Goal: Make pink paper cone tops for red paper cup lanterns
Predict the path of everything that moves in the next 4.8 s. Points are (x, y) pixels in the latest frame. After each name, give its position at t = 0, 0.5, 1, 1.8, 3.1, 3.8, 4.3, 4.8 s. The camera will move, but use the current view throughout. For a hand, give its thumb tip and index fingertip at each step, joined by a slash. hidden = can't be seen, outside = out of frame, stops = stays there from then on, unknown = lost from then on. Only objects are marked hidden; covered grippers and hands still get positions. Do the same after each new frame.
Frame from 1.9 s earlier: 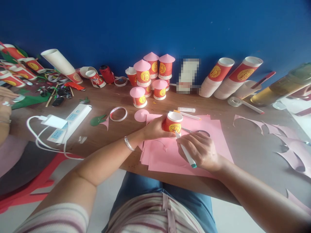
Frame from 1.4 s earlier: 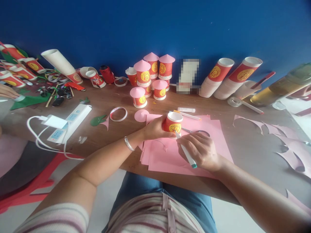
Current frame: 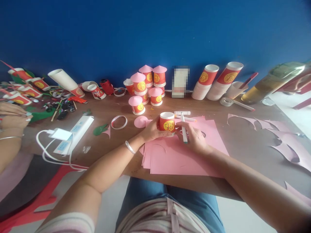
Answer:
left hand: (174, 134)/(172, 120) (172, 130)/(171, 118) (169, 128)/(171, 119) (165, 127)/(172, 119) (166, 129)/(173, 119) (165, 128)/(174, 121) (168, 128)/(171, 117) (170, 132)/(174, 120)
right hand: (179, 134)/(177, 126) (180, 135)/(174, 126) (180, 134)/(175, 132) (185, 135)/(179, 134) (181, 132)/(178, 132) (187, 137)/(180, 135) (181, 133)/(179, 132) (183, 135)/(179, 135)

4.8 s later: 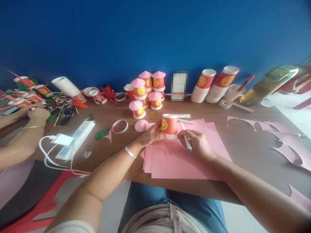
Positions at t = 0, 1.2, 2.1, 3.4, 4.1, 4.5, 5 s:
white marker with green end: (186, 137) (184, 133) (188, 134) (190, 150) (187, 151) (189, 149) (187, 144)
left hand: (170, 136)/(174, 123) (171, 137)/(173, 120) (174, 137)/(176, 126) (176, 137)/(171, 129) (177, 137)/(172, 126) (176, 135)/(173, 129) (170, 126)/(177, 125)
right hand: (183, 138)/(179, 138) (184, 136)/(178, 134) (181, 135)/(181, 134) (182, 145)/(178, 141) (181, 144)/(175, 142) (184, 143)/(176, 139) (182, 140)/(178, 139)

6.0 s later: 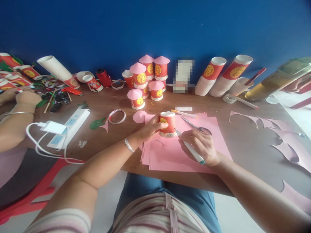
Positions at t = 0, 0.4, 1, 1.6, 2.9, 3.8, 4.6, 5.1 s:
right hand: (182, 139)/(180, 139) (181, 141)/(178, 141) (182, 141)/(175, 142) stops

